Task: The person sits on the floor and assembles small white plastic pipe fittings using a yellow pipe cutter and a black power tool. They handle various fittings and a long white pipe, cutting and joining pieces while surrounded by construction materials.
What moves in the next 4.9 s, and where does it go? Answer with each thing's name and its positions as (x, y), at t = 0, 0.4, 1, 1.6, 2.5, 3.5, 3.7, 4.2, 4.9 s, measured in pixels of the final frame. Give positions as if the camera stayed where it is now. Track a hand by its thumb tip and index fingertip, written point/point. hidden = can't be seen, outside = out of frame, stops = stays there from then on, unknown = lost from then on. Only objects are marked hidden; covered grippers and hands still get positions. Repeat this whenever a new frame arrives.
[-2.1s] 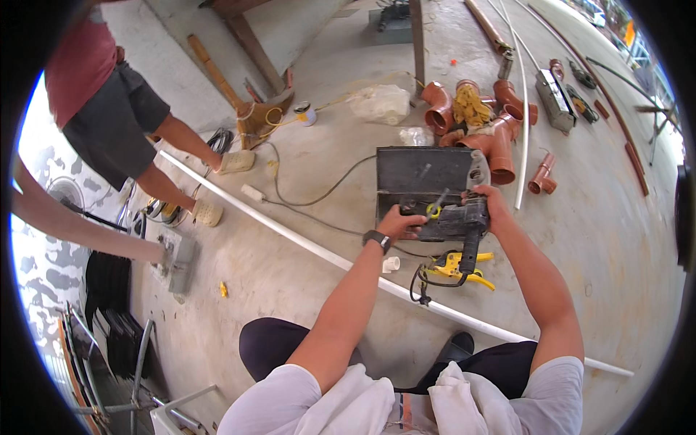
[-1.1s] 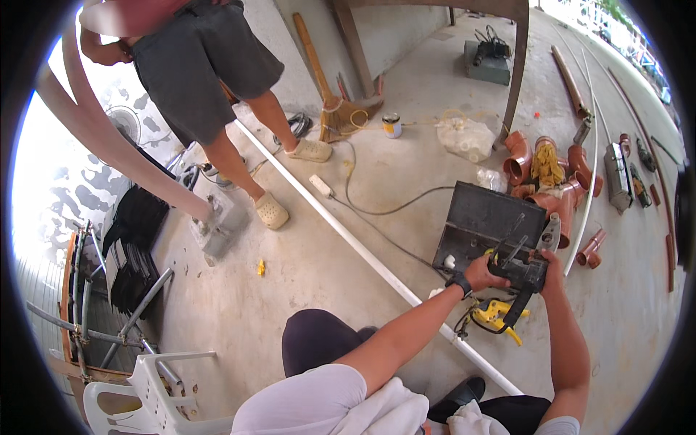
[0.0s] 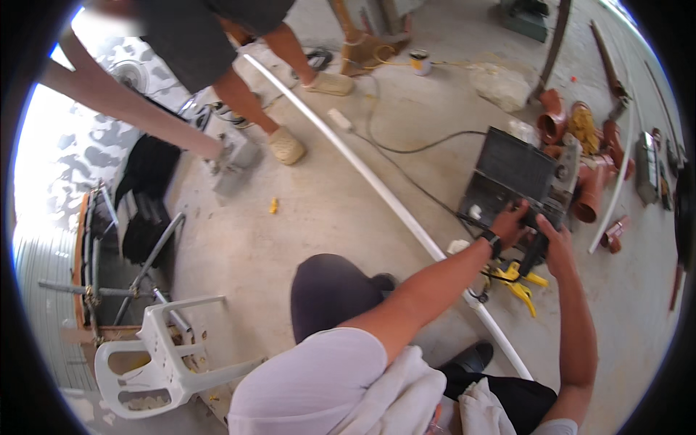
black pipe welding tool: (549, 212) (555, 215) (593, 275) (562, 332) (556, 319) (564, 311) stops
black metal tool case: (509, 182) (509, 182) (509, 182) (509, 182) (509, 182) (509, 182) (509, 182) (509, 182) (518, 195)
left hand: (529, 217)/(528, 209) (521, 201)/(529, 210) (524, 253)/(524, 242) (502, 220)/(496, 223) (512, 239)/(502, 246) (520, 297)/(510, 292) (518, 279)/(509, 276) (481, 208)/(478, 200) (476, 209)/(471, 202)
right hand: (541, 215)/(537, 218) (536, 230)/(533, 229) (574, 302)/(581, 299) (540, 339)/(542, 346) (536, 321)/(532, 331) (548, 283)/(550, 278) (547, 253)/(549, 251) (537, 242)/(541, 229) (523, 250)/(530, 248)

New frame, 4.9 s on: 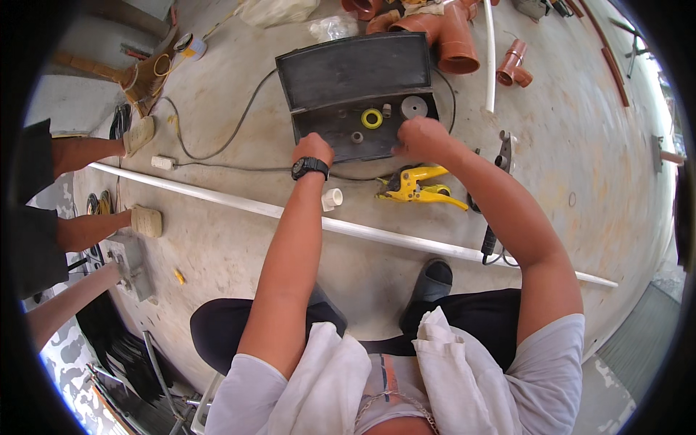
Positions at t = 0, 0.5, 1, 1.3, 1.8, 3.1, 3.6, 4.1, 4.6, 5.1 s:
black metal tool case: (359, 98) (352, 99) (358, 100) (358, 107) (360, 110) (358, 101) (353, 115) (361, 118) stops
large yellow pipe cutter: (413, 186) (413, 186) (413, 186) (413, 186) (427, 187) (372, 114) (356, 137) hidden hidden hidden
left hand: (323, 145)/(315, 141) (307, 124)/(298, 127) (342, 149)/(356, 161) (385, 174)/(375, 155) (410, 201)/(415, 169) (337, 130)/(342, 99) (277, 165)/(273, 168) (350, 186)/(340, 174) (414, 207)/(410, 188) (413, 205)/(409, 187)
right hand: (402, 153)/(410, 144) (418, 112)/(425, 102) (392, 45)/(393, 26) (402, 72)/(403, 56) (401, 88)/(403, 73) (398, 74)/(398, 63) (392, 122)/(400, 113) (430, 175)/(438, 167) (497, 208)/(506, 206) (462, 233)/(466, 234)

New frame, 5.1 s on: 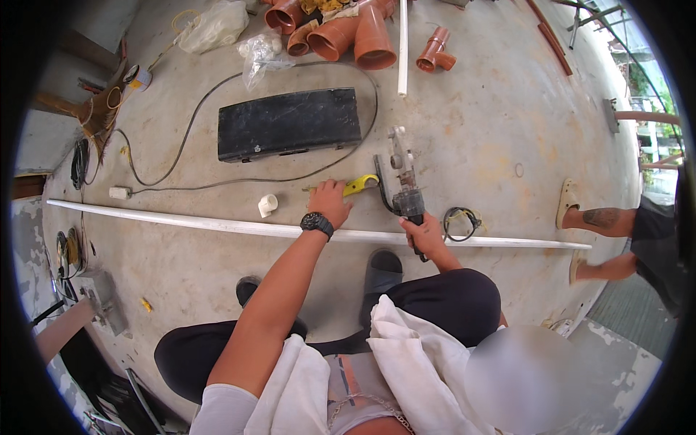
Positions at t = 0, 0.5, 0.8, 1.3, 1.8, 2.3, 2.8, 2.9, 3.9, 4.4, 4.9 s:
black pipe welding tool: (409, 200) (392, 214) (398, 212) (395, 213) (393, 214) (390, 213) (384, 215) stops
black metal tool case: (289, 124) (289, 124) (289, 124) (289, 124) (289, 124) (289, 124) (289, 124) (289, 124) (289, 124) (289, 124) (285, 109)
slim lime-yellow pipe cutter: (358, 185) (334, 176) (320, 191) stops
left hand: (350, 200)/(344, 183) (331, 188)/(323, 177) (358, 173)/(361, 183) (361, 177)/(361, 188) (348, 144)/(351, 158) (353, 146)/(354, 154) (359, 146)/(354, 159) (355, 142)/(354, 162) (357, 144)/(357, 153) (280, 144)/(256, 154) (192, 108)/(201, 114)
right hand: (403, 220)/(408, 221) (385, 235)/(390, 227) (388, 177)/(382, 172) (376, 181)/(371, 179) (370, 145)/(369, 153) (368, 143)/(367, 156) (371, 145)/(373, 158) (370, 147)/(369, 154) (373, 155)/(371, 154) (378, 141)/(382, 129) (342, 96)/(361, 75)

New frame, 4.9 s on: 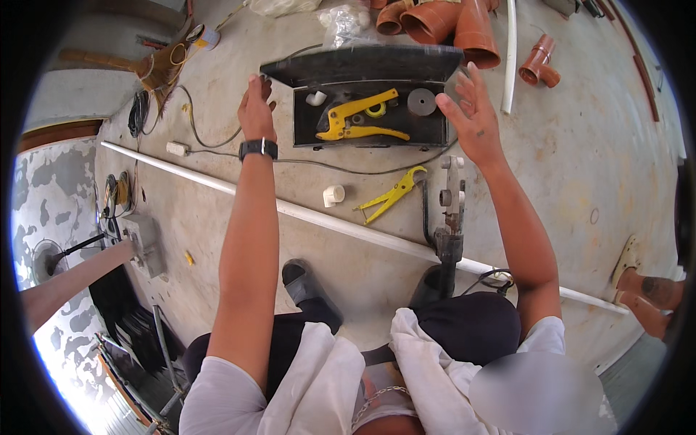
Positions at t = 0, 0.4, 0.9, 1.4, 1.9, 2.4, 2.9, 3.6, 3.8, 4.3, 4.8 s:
large yellow pipe cutter: (350, 121) (353, 119) (363, 125) (346, 116) (377, 65) (384, 64) stops
metal hex key: hidden hidden hidden hidden hidden hidden hidden (461, 145) (478, 158) (461, 159) (455, 159)
small white die with bolt: hidden hidden hidden (278, 112) (336, 129) (334, 125) stops
left hand: (259, 81)/(270, 86) (328, 117)/(320, 107) (351, 93)/(341, 94) (272, 111)/(271, 109) (327, 122)/(325, 119) (332, 118)/(325, 111) (345, 156)/(354, 155) (418, 169)/(417, 176) (436, 152)/(433, 161) (440, 149)/(438, 159) (434, 151)/(432, 161)
right hand: (438, 101)/(461, 77) (405, 114)/(400, 104) (374, 104)/(374, 99) (373, 107)/(365, 92) (402, 52)/(393, 42) (396, 112)/(394, 102) (363, 113)/(365, 109) (460, 141)/(462, 140) (480, 162)/(479, 160) (465, 162)/(462, 160) (462, 160)/(456, 158)

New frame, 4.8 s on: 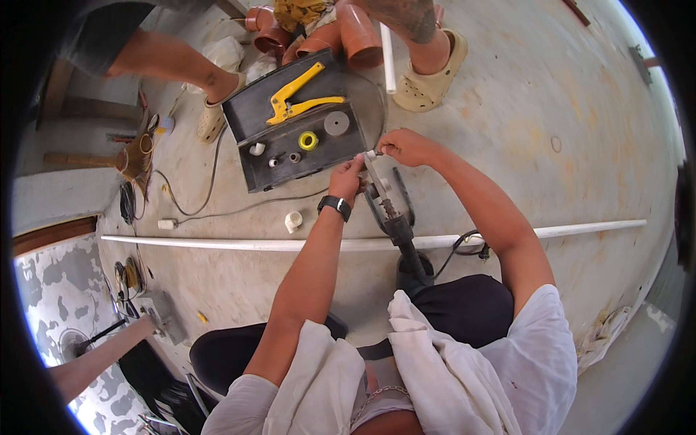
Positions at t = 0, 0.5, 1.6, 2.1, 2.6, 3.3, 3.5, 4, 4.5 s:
metal hex key: (381, 152) (361, 159) (391, 150) (385, 150) (391, 149) stops
grey heating socket die: (361, 158) (342, 178) (369, 159) (366, 157) (365, 159) (365, 160) (369, 159) (366, 159) (361, 161)
left hand: (360, 153)/(365, 162) (345, 170)/(355, 175) (374, 151)/(378, 164) (372, 150)/(378, 167) (373, 153)/(370, 158) (371, 152)/(371, 164) (369, 148)/(379, 171) (372, 151)/(376, 166) (376, 157)/(370, 151)
right hand: (386, 150)/(382, 151) (370, 157)/(364, 157) (398, 150)/(398, 150) (394, 150)/(392, 149) (396, 155)/(395, 148) (403, 148)/(400, 144) (407, 150)/(403, 146) stops

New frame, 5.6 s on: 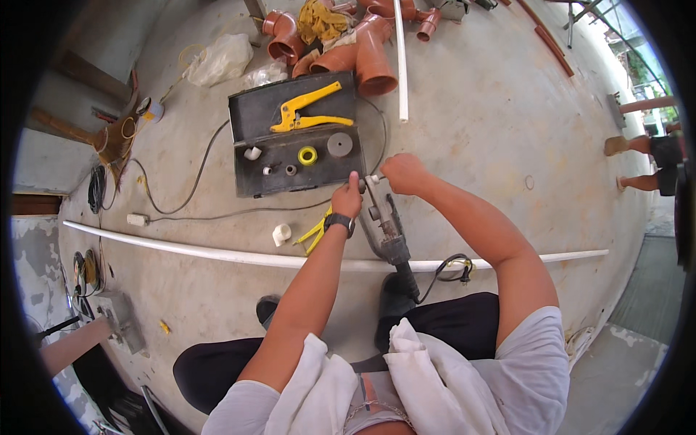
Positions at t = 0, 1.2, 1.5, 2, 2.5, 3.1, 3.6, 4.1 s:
metal hex key: (382, 177) (383, 175) (397, 164) (367, 160) (364, 160) (358, 155) (361, 160) (360, 161)
grey heating socket die: (360, 184) (361, 183) (357, 176) (345, 167) (340, 168) (331, 159) (335, 164) (333, 167)
white heating socket die: (374, 179) (377, 174) (389, 167) (360, 162) (357, 165) stops
left hand: (355, 171)/(359, 190) (355, 173)/(362, 182) (348, 171)/(358, 171) (336, 160)/(349, 162) (345, 173)/(343, 159) (316, 151)/(331, 169) (331, 167)/(327, 159) (337, 170)/(333, 166)
right hand: (395, 179)/(391, 177) (381, 183)/(372, 168) (389, 170)/(388, 166) (363, 166)/(363, 159) (358, 167)/(358, 163) (350, 162)/(350, 160) (355, 166)/(355, 158) (355, 168)/(351, 156)

